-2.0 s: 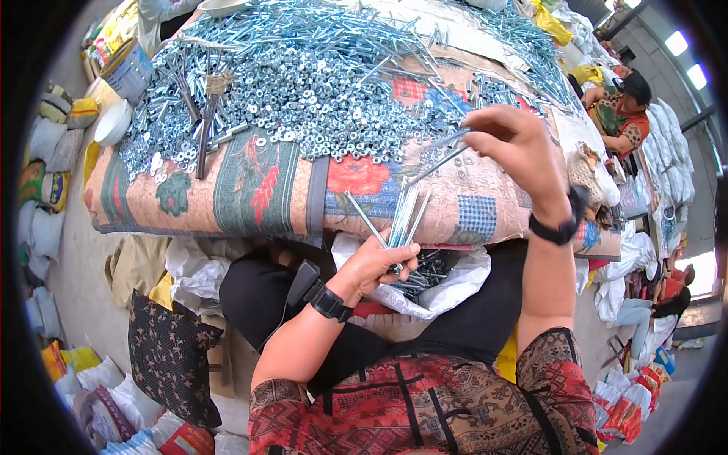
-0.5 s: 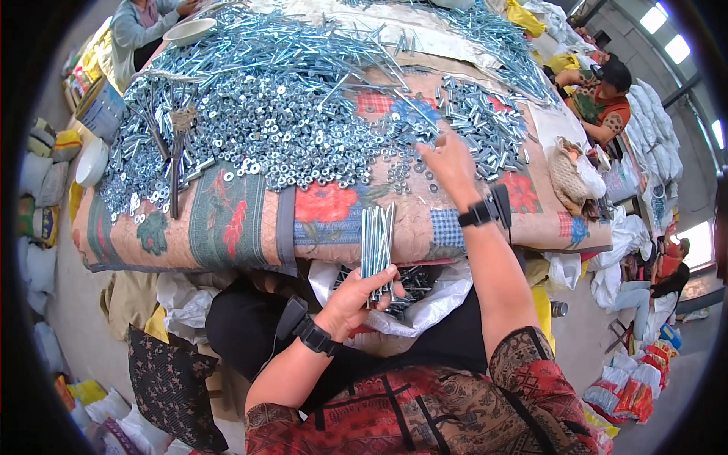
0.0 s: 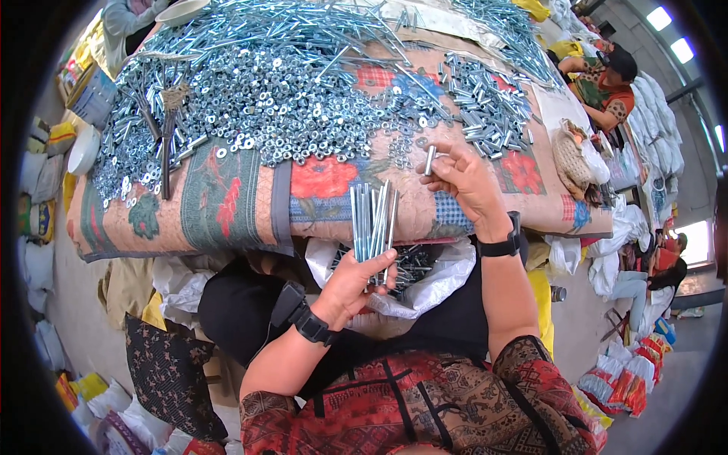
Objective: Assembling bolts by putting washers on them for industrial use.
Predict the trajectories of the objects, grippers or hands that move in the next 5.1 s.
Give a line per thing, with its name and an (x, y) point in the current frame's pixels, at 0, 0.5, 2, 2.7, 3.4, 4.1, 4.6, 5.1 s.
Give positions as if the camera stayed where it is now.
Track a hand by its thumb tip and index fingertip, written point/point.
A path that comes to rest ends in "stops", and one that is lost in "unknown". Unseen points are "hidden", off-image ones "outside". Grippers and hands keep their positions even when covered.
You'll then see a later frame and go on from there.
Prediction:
bundle of long steel bolts: (371, 231) (368, 234) (323, 215) (339, 220) (317, 214) (338, 223) (354, 222) (354, 218)
long steel bolt: hidden (396, 234) (360, 206) (380, 218) (362, 205) (402, 220) (413, 218) (412, 208)
short metal sleeve: (430, 160) (424, 189) (351, 246) hidden hidden (380, 238) (391, 237) (387, 229)
small steel washer: hidden hidden hidden (397, 186) (353, 229) (390, 229) hidden hidden
small hex nut: hidden hidden hidden hidden (385, 160) (402, 219) (405, 226) (404, 217)
left hand: (392, 251)/(392, 257) (391, 264)/(389, 266) (355, 236)/(352, 231) (366, 244)/(367, 243) (349, 236)/(350, 232) (359, 239)/(363, 240) (377, 249)/(380, 250) (377, 241)/(375, 239)
right hand: (437, 160)/(429, 147) (436, 191)/(425, 181) (412, 168)/(417, 161) (403, 187)/(397, 178) (391, 161)/(387, 154) (406, 211)/(400, 216) (414, 207)/(404, 199) (413, 199)/(410, 193)

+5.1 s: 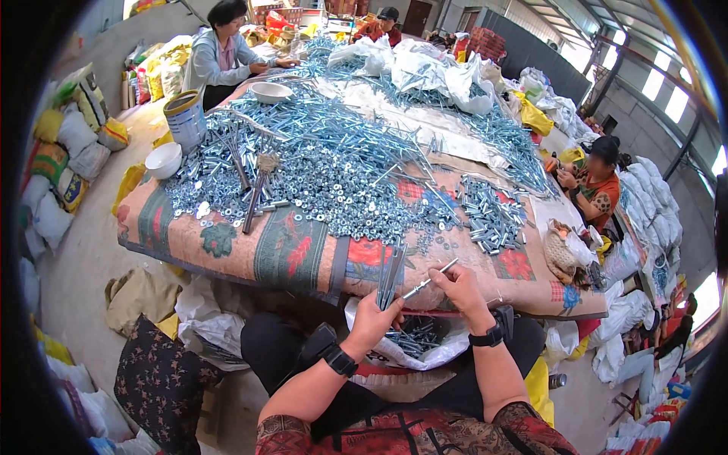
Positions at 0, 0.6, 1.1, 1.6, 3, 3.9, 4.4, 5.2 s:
bundle of long steel bolts: (388, 282) (395, 262) (382, 270) (390, 272) (378, 280) (390, 284) (381, 278) (360, 269)
long steel bolt: (429, 280) (434, 264) (421, 267) (428, 269) hidden hidden hidden hidden
long steel bolt: hidden hidden hidden hidden hidden (418, 281) (422, 277) (394, 257)
short metal sleeve: (411, 292) (415, 274) (403, 279) (408, 283) hidden hidden hidden hidden
short metal sleeve: hidden hidden hidden hidden (459, 213) (443, 249) (410, 288) hidden
small hex nut: (423, 284) (425, 270) (412, 273) hidden hidden hidden hidden hidden
left hand: (402, 300)/(400, 300) (405, 280)/(402, 280) (397, 284)/(394, 284) (401, 289)/(398, 289) (393, 296)/(394, 301) (405, 306)/(405, 307) (397, 294)/(401, 296) (379, 282)/(382, 282)
right hand: (430, 273)/(428, 272) (436, 259)/(432, 255) (422, 260)/(419, 257) (414, 274)/(413, 274) (460, 220)/(462, 214) (451, 250)/(443, 244) (425, 279)/(420, 273) (431, 247)/(432, 240)

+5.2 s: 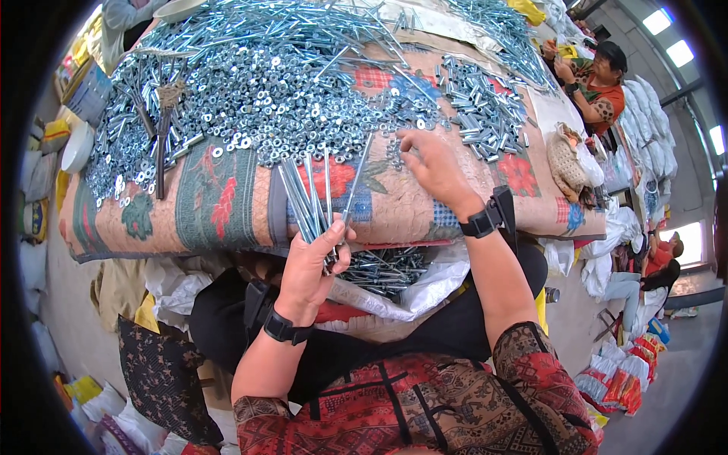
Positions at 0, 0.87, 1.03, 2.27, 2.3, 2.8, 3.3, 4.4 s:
bundle of long steel bolts: (311, 207) (320, 206) (328, 209) (330, 208) (334, 208) (328, 206) (328, 208) (361, 205)
long steel bolt: (357, 182) (369, 189) (379, 197) (386, 199) (388, 199) (400, 204) (395, 202) (441, 210)
short metal sleeve: hidden hidden hidden (366, 229) (368, 229) (375, 225) (369, 224) (407, 234)
small steel washer: hidden hidden (416, 154) (374, 216) (376, 217) (381, 219) (376, 218) hidden
small hex nut: hidden hidden hidden (410, 159) (414, 162) (393, 209) (381, 213) hidden
left hand: (339, 224)/(344, 220) (347, 229)/(349, 226) (354, 233)/(356, 231) (359, 236)/(360, 234) (360, 237)/(361, 235) (363, 230)/(363, 230) (363, 235)/(360, 232) (373, 227)/(371, 228)
right hand: (411, 155)/(412, 147) (423, 162)/(427, 154) (421, 155)/(419, 151) (418, 164)/(412, 151) (420, 167)/(415, 153) (398, 195)/(396, 199) (398, 190)/(394, 189) (418, 230)/(419, 222)

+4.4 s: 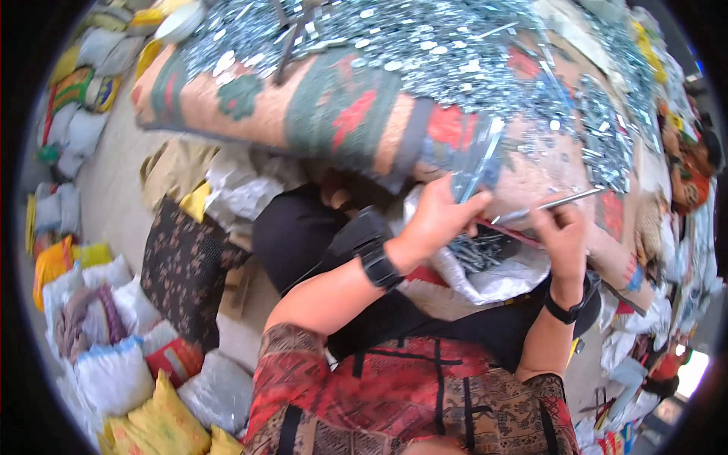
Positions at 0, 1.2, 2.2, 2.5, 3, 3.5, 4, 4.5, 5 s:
bundle of long steel bolts: (478, 171) (473, 196) (456, 180) (440, 163) (441, 163) (442, 164) (448, 170) (424, 153) (438, 161)
long steel bolt: hidden (502, 203) (505, 209) (496, 180) (496, 167) (497, 171) (505, 185) (483, 151) (499, 170)
short metal sleeve: hidden (540, 166) (528, 198) (472, 197) (473, 190) (475, 192) (479, 204) (463, 176) (473, 191)
small steel washer: hidden hidden hidden hidden hidden hidden (539, 158) (469, 170) (483, 183)
left hand: (484, 196)/(479, 197) (483, 237)/(479, 237) (471, 219)/(471, 215) (462, 199)/(465, 196) (461, 194)/(465, 192) (463, 196)/(465, 192) (468, 206)/(470, 206) (454, 185)/(457, 181) (462, 196)/(463, 194)
right hand: (519, 216)/(520, 209) (554, 166)/(548, 155) (518, 211)/(522, 192) (515, 189)/(512, 178) (556, 154)/(560, 145) (559, 184)/(564, 180) (545, 165)/(542, 152) (504, 122)/(506, 110) (539, 145)/(535, 132)

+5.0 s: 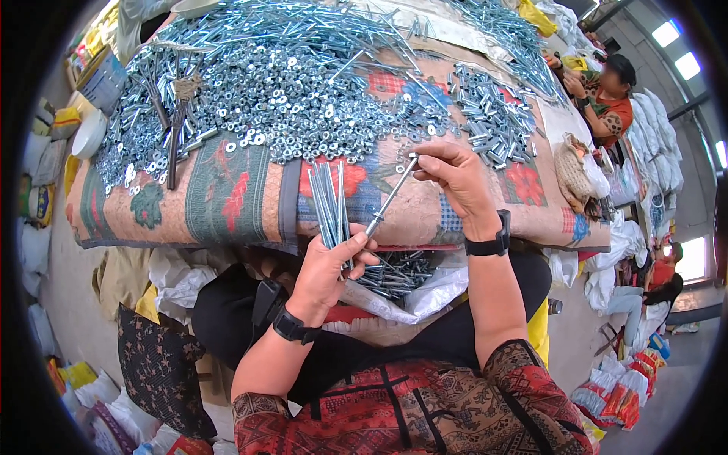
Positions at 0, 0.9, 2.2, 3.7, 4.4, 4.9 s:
bundle of long steel bolts: (331, 210) (338, 212) (350, 219) (352, 221) (337, 221) (332, 218)
long steel bolt: (390, 199) (402, 206) (403, 207) hidden hidden hidden
long steel bolt: hidden hidden hidden (390, 222) (376, 234) (369, 220)
short metal sleeve: hidden hidden hidden (424, 184) (363, 262) (356, 260)
small hex nut: (414, 157) (391, 218) hidden hidden hidden hidden
left hand: (361, 235)/(365, 232) (370, 241)/(371, 239) (377, 242)/(374, 236) (379, 245)/(379, 250) (361, 235)/(368, 238) (362, 236)/(365, 238)
right hand: (424, 160)/(417, 149) (403, 191)/(396, 186) (389, 218)/(384, 212) (434, 184)/(422, 178) (400, 218)/(393, 207) (428, 151)/(431, 148)

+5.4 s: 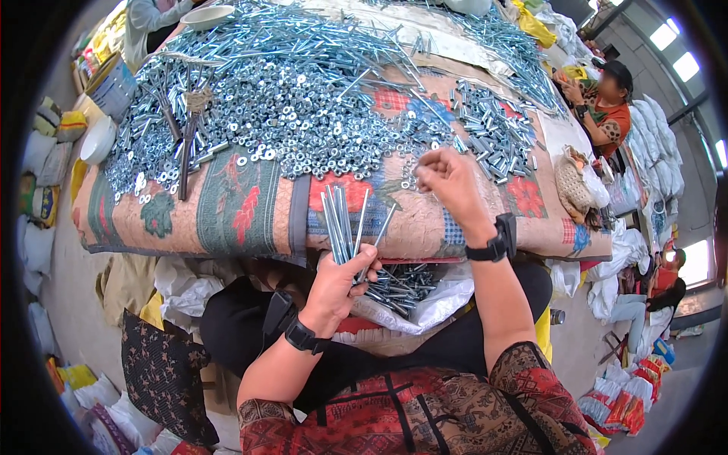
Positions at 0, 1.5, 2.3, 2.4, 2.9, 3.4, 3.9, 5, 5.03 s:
bundle of long steel bolts: (342, 230) (329, 226) (351, 228) (340, 226) (359, 227) stops
long steel bolt: (381, 233) (368, 227) (394, 235) (381, 238) (407, 219) stops
short metal sleeve: (364, 271) (356, 266) (367, 265) (368, 264) (390, 242) stops
small steel washer: (417, 172) hidden (383, 246) (378, 242) (396, 235) stops
small hex nut: hidden (391, 164) hidden hidden hidden (400, 226) (403, 226) (398, 232) (396, 232)
right hand: (422, 171)/(423, 166) (386, 170)/(389, 159) (394, 243)/(388, 238) (386, 242)/(381, 239) (415, 208)/(404, 212) (405, 231)/(402, 227) (406, 210)/(404, 214) (405, 216)/(405, 195) (404, 222)/(401, 202)

